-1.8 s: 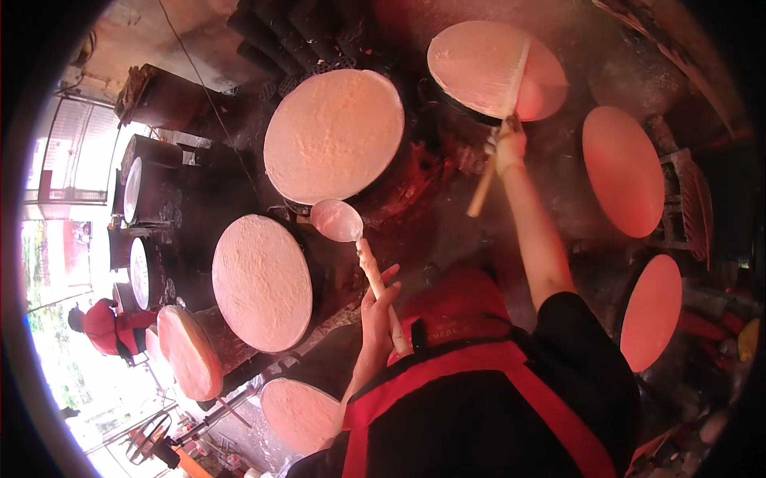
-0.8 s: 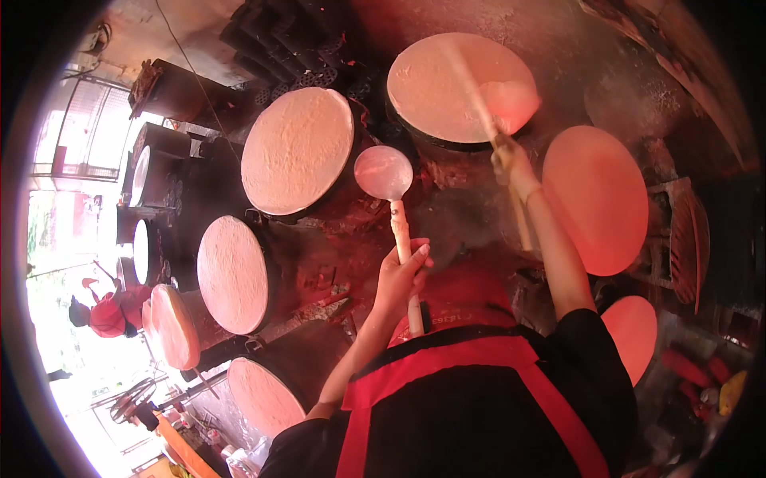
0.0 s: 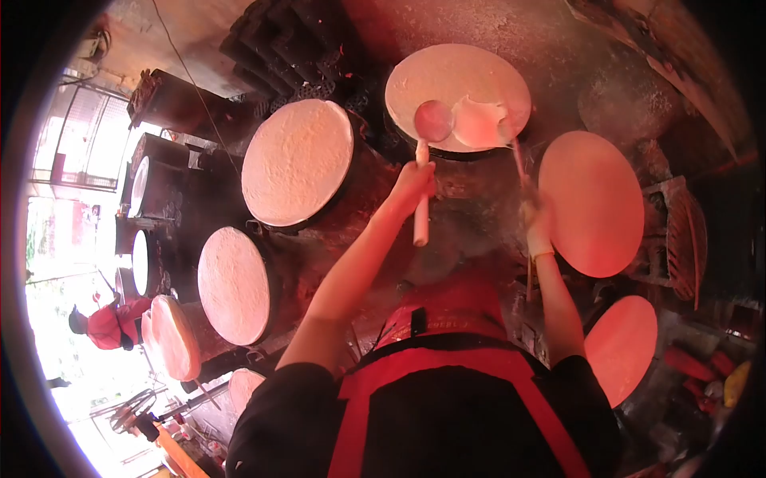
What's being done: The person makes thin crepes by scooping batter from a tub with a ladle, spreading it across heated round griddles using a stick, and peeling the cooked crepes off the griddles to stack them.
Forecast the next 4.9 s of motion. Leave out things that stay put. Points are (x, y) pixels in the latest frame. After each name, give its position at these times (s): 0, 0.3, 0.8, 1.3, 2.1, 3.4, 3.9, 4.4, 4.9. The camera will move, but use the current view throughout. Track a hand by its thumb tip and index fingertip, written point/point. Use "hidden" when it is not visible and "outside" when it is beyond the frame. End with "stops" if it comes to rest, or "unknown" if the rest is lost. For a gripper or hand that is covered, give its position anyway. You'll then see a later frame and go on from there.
metal ladle with pale handle: (424, 155) (450, 152) (396, 219) (251, 292) (225, 343) (224, 445) (215, 447) (186, 354) (298, 105)
long flat wooden spreading stick: (525, 191) (487, 189) (513, 212) (383, 196) (239, 223) (103, 327) (171, 321) (238, 201) (406, 95)
thin round crepe: (297, 163) (297, 163) (297, 163) (297, 163) (297, 176) (123, 341) (167, 335) stops
left hand: (436, 162)/(433, 170) (450, 150)/(450, 152) (400, 221)/(401, 224) (260, 294)/(266, 295) (231, 352)/(236, 344) (227, 447)/(231, 445) (218, 451)/(221, 448) (188, 360)/(195, 354) (300, 112)/(294, 108)
right hand: (516, 188)/(516, 176) (496, 191)/(493, 180) (505, 203)/(505, 188) (388, 215)/(394, 208) (279, 207)/(279, 201) (100, 331)/(99, 328) (171, 331)/(173, 326) (265, 209)/(269, 210) (424, 95)/(406, 85)

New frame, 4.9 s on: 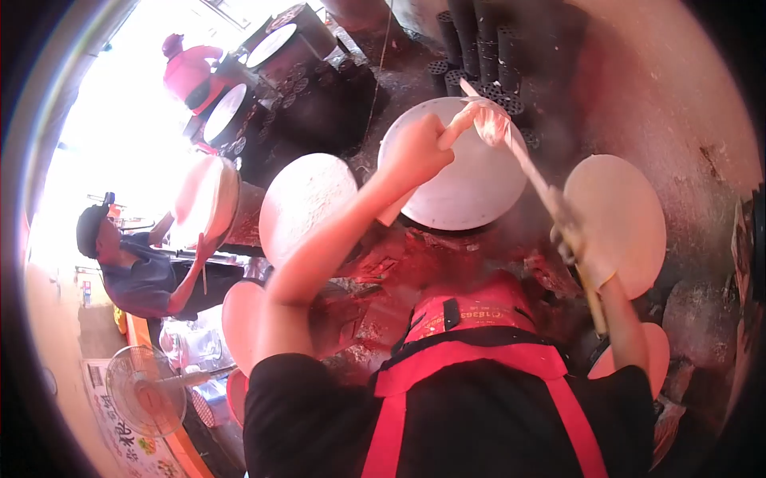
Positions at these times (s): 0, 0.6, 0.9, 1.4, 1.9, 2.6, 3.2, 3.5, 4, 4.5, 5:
metal ladle with pale handle: (450, 134) (436, 86) (391, 181) (352, 260) (372, 263) (409, 283) (422, 295) (414, 280) (349, 323) (320, 362) (355, 344)
long flat wooden spreading stick: (546, 197) (520, 171) (491, 180) (490, 195) (506, 186) (517, 141) (474, 161) (532, 180) (464, 253) (392, 228) (417, 254)
left hand: (447, 145)/(444, 133) (449, 96)/(455, 102) (411, 189)/(419, 184) (362, 268)/(381, 273) (371, 271)/(379, 270) (422, 285)/(424, 290) (434, 298)/(437, 298) (424, 288)/(426, 291) (357, 334)/(359, 335) (330, 372)/(331, 373) (363, 356)/(367, 355)
right hand: (559, 213)/(552, 188) (524, 173)/(520, 164) (485, 179)/(487, 173) (488, 196)/(493, 183) (497, 176)/(495, 165) (512, 141)/(504, 138) (501, 160)/(490, 158) (534, 185)/(527, 176) (459, 271)/(456, 264) (390, 218)/(395, 211) (423, 249)/(422, 242)

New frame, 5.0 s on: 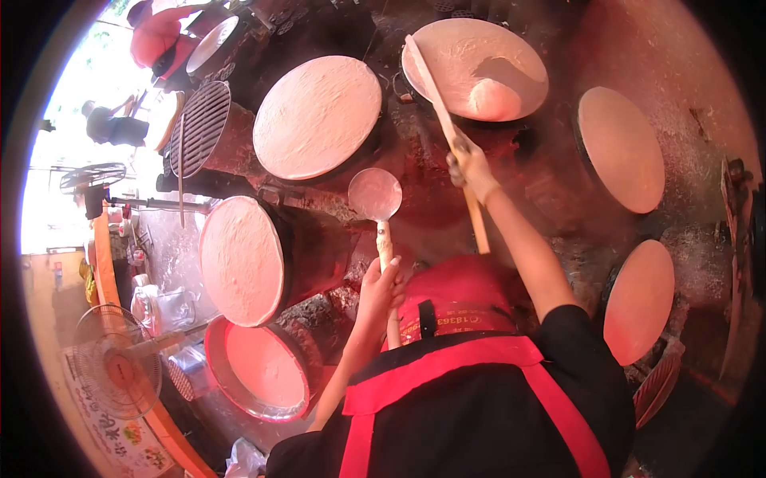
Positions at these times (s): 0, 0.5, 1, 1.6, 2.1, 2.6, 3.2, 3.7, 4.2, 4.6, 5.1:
metal ladle with pale handle: (384, 241) (461, 193) (469, 174) (460, 162) (458, 103) (482, 106) (432, 223) (449, 233) (441, 231) (439, 230) (392, 246)
long flat wooden spreading stick: (454, 141) (526, 135) (550, 122) (522, 115) (556, 141) (561, 118) (545, 128) (414, 252) (441, 251) (437, 252) (378, 274)
left hand: (396, 258)/(399, 257) (474, 208)/(471, 215) (481, 187)/(484, 192) (469, 171)/(473, 175) (467, 109)/(467, 117) (485, 108)/(490, 112) (445, 226)/(442, 236) (460, 239)/(457, 243) (451, 237)/(451, 235) (450, 236)/(450, 234) (396, 245)/(411, 248)
right hand: (462, 134)/(459, 128) (535, 137)/(526, 131) (539, 107)/(532, 96) (530, 120)/(528, 113) (554, 145)/(551, 136) (567, 117)/(556, 115) (559, 146)/(555, 130) (482, 229)/(477, 226) (545, 202)/(543, 201) (541, 200)/(540, 201) (442, 238)/(397, 224)

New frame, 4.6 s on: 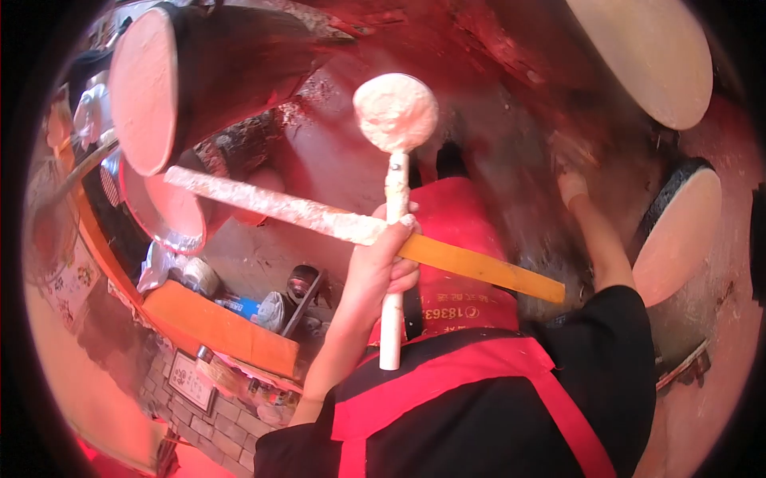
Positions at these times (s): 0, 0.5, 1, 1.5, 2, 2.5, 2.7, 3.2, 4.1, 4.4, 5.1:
metal ladle with pale handle: (396, 189) (256, 258) (166, 308) (137, 308) (91, 295) (54, 220) (42, 212) (94, 106) (130, 269) (162, 277) (192, 258)
long flat wooden spreading stick: (369, 233) (227, 290) (123, 165) (145, 199) hidden hidden hidden (123, 24) (121, 154) (130, 144) (118, 133)
thin round crepe: (144, 91) (144, 91) (144, 91) (144, 91) (113, 87) hidden hidden hidden hidden hidden hidden
left hand: (408, 218)/(411, 204) (262, 267)/(295, 272) (170, 313)/(173, 303) (138, 312)/(139, 302) (93, 303)/(92, 287) (55, 231)/(55, 214) (42, 222)/(45, 205) (93, 109)/(96, 108) (123, 269)/(130, 255) (159, 274)/(166, 268) (186, 255)/(190, 244)
right hand: (565, 175)/(564, 173) (362, 304)/(261, 256) (146, 143)/(145, 128) (137, 176)/(136, 172) unknown

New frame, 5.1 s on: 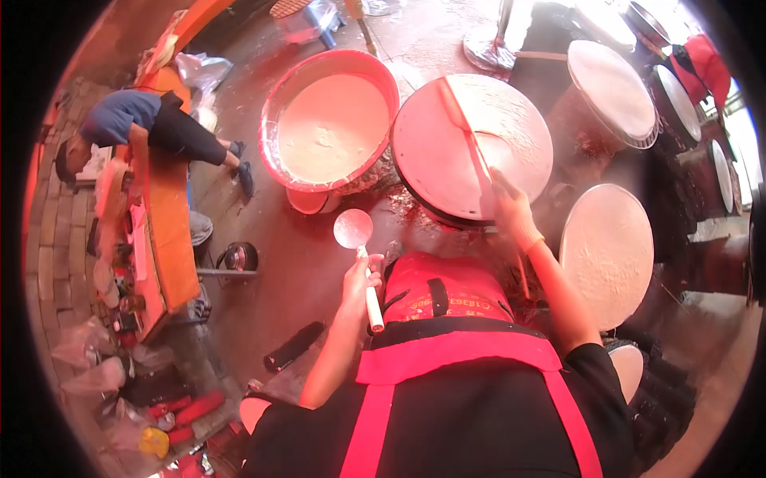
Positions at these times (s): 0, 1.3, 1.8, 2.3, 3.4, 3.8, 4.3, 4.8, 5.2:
metal ladle with pale handle: (363, 259) (356, 288) (298, 241) (241, 277) (248, 278) (266, 276) (325, 280) (364, 290) (363, 275)
long flat wooden spreading stick: (490, 182) (492, 203) (442, 257) (354, 153) (348, 199) (421, 250) (456, 245) (484, 265) (503, 221)
left hand: (364, 252)/(377, 255) (356, 282)/(372, 283) (302, 240)/(316, 248) (245, 279)/(256, 281) (252, 284)/(264, 288) (273, 283)/(283, 288) (333, 287)/(345, 290) (370, 294)/(386, 299) (358, 281)/(368, 266)
right hand: (498, 189)/(494, 177) (524, 213)/(513, 203) (455, 286)/(458, 270) (352, 151)/(367, 142) (345, 199)/(361, 191) (422, 245)/(419, 240) (463, 257)/(455, 254) (499, 273)/(493, 264) (507, 220)/(510, 207)

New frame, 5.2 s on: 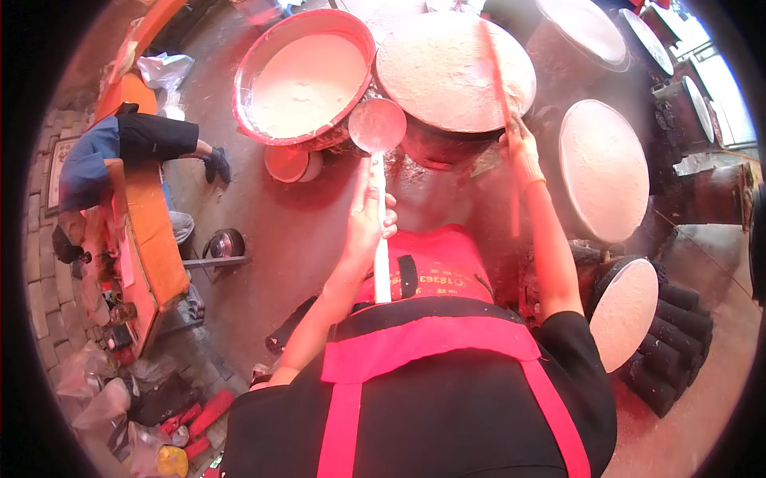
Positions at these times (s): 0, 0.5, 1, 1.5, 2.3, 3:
metal ladle with pale handle: (377, 177) (367, 165) (380, 135) (394, 88) (405, 139) (545, 128)
long flat wooden spreading stick: (509, 123) (509, 143) (475, 152) (465, 143) (533, 139) (592, 118)
left hand: (373, 180)/(381, 168) (373, 176)/(376, 179) (391, 144)/(389, 147) (404, 85)/(406, 89) (399, 145)/(414, 149) (542, 132)/(553, 137)
right hand: (513, 119)/(513, 110) (494, 137)/(499, 128) (481, 166)/(484, 153) (474, 160)/(471, 152) (535, 174)/(546, 159) (606, 163)/(610, 161)

